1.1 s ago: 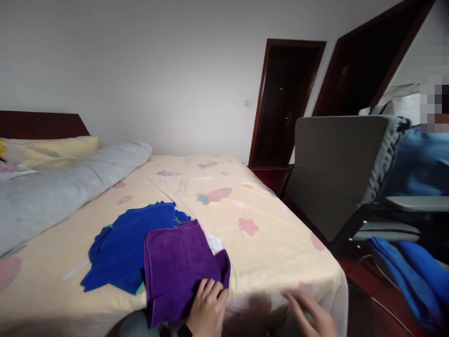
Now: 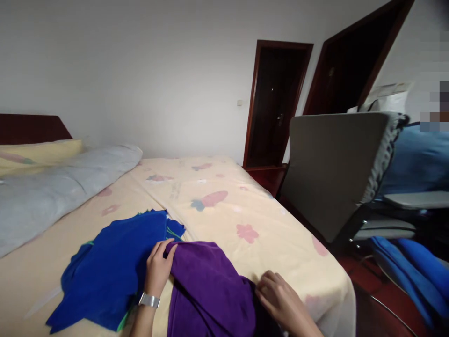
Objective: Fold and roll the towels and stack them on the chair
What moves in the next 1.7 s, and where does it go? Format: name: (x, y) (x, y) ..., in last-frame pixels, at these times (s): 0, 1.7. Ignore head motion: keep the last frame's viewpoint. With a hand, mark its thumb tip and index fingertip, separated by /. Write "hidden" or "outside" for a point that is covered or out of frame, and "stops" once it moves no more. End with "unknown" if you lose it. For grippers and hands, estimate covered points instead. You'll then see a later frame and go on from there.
left hand: (175, 244)/(175, 239) (52, 215)/(50, 195)

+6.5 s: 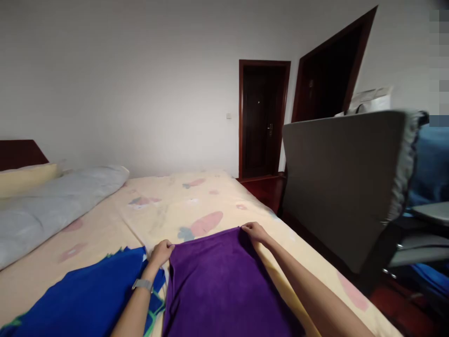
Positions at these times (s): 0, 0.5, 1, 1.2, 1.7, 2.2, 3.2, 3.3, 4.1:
purple towel: (223, 288) (221, 286) (214, 315) hidden hidden outside (225, 304) (225, 310) (226, 334)
left hand: (174, 244)/(173, 248) (184, 241)/(176, 243) (86, 278)/(87, 270) unknown
right hand: (242, 227)/(242, 234) (235, 223)/(237, 227) (322, 224)/(315, 210) outside unknown

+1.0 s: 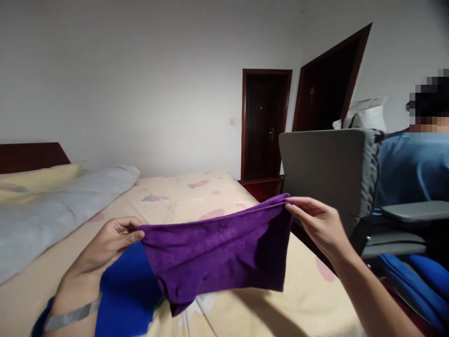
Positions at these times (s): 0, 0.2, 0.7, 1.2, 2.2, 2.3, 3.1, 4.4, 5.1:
purple towel: (219, 255) (220, 310) outside (238, 304) (225, 272) (225, 275) (226, 291) stops
left hand: (148, 232)/(144, 231) (105, 236)/(101, 231) (62, 321)/(59, 305) (153, 254)/(150, 249) (180, 312)/(175, 327) (179, 312)/(175, 324) outside unknown
right hand: (287, 209)/(285, 201) (339, 223)/(333, 209) (435, 306)/(405, 269) (330, 262)/(329, 253) (278, 295)/(285, 305) (278, 293)/(285, 305) (288, 315)/(297, 325) (298, 311)/(310, 330) (232, 294)/(230, 276)

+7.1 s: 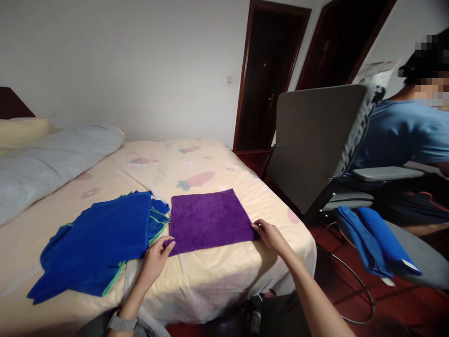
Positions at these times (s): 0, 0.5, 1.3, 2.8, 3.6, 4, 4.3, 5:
left hand: (172, 241)/(172, 239) (175, 245)/(175, 245) (190, 261)/(200, 249) (180, 258)/(189, 250) (171, 259)/(181, 254) (164, 256)/(174, 253) (169, 237)/(172, 235) (170, 236)/(167, 238)
right hand: (253, 224)/(252, 228) (252, 228)/(255, 230) (230, 249)/(224, 236) (245, 245)/(235, 232) (252, 244)/(242, 234) (259, 239)/(244, 231) (254, 222)/(249, 222) (253, 220)/(251, 212)

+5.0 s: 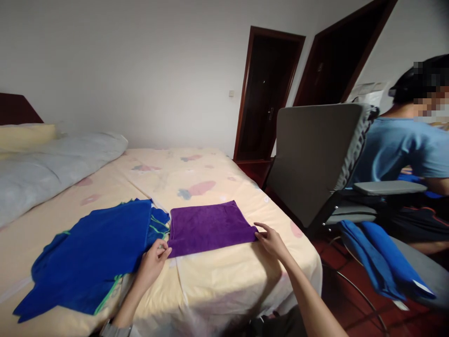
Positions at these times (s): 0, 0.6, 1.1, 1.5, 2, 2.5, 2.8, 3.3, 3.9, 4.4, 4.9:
left hand: (171, 247)/(167, 250) (200, 251)/(209, 241) (191, 254)/(201, 242) (194, 250)/(202, 241) (194, 253)/(204, 242) (177, 256)/(188, 244) (170, 250)/(180, 240) (172, 254)/(176, 243) (172, 247)/(170, 239) (193, 248)/(204, 240) (191, 252)/(198, 242)
right hand: (256, 233)/(253, 224) (224, 241)/(218, 232) (240, 242)/(232, 232) (225, 246)/(218, 232) (235, 243)/(227, 232) (250, 243)/(240, 229) (253, 238)/(243, 229) (256, 237)/(250, 231) (252, 228)/(250, 227) (228, 240)/(222, 230) (245, 239)/(237, 227)

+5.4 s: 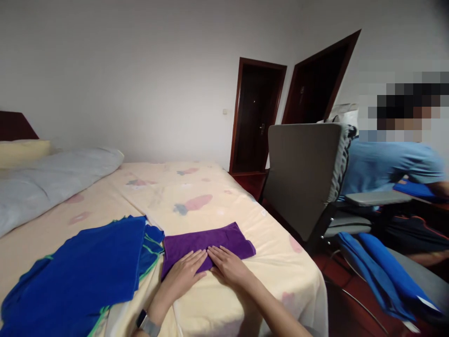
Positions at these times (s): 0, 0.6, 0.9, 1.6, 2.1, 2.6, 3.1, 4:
purple towel: (206, 245) (206, 245) (205, 249) (206, 258) (209, 256) (205, 250) (202, 240) (214, 239)
left hand: (205, 272)/(210, 253) (179, 277)/(186, 261) (166, 279)/(181, 264) (167, 262)/(171, 254) (196, 268)/(206, 257) (175, 257)/(180, 253) (172, 244)/(179, 239) (176, 253)/(190, 243)
right hand: (213, 269)/(207, 250) (248, 256)/(240, 243) (254, 258)/(239, 242) (251, 247)/(242, 235) (220, 265)/(212, 251) (237, 249)/(231, 243) (232, 232)/(226, 226) (250, 240)/(236, 229)

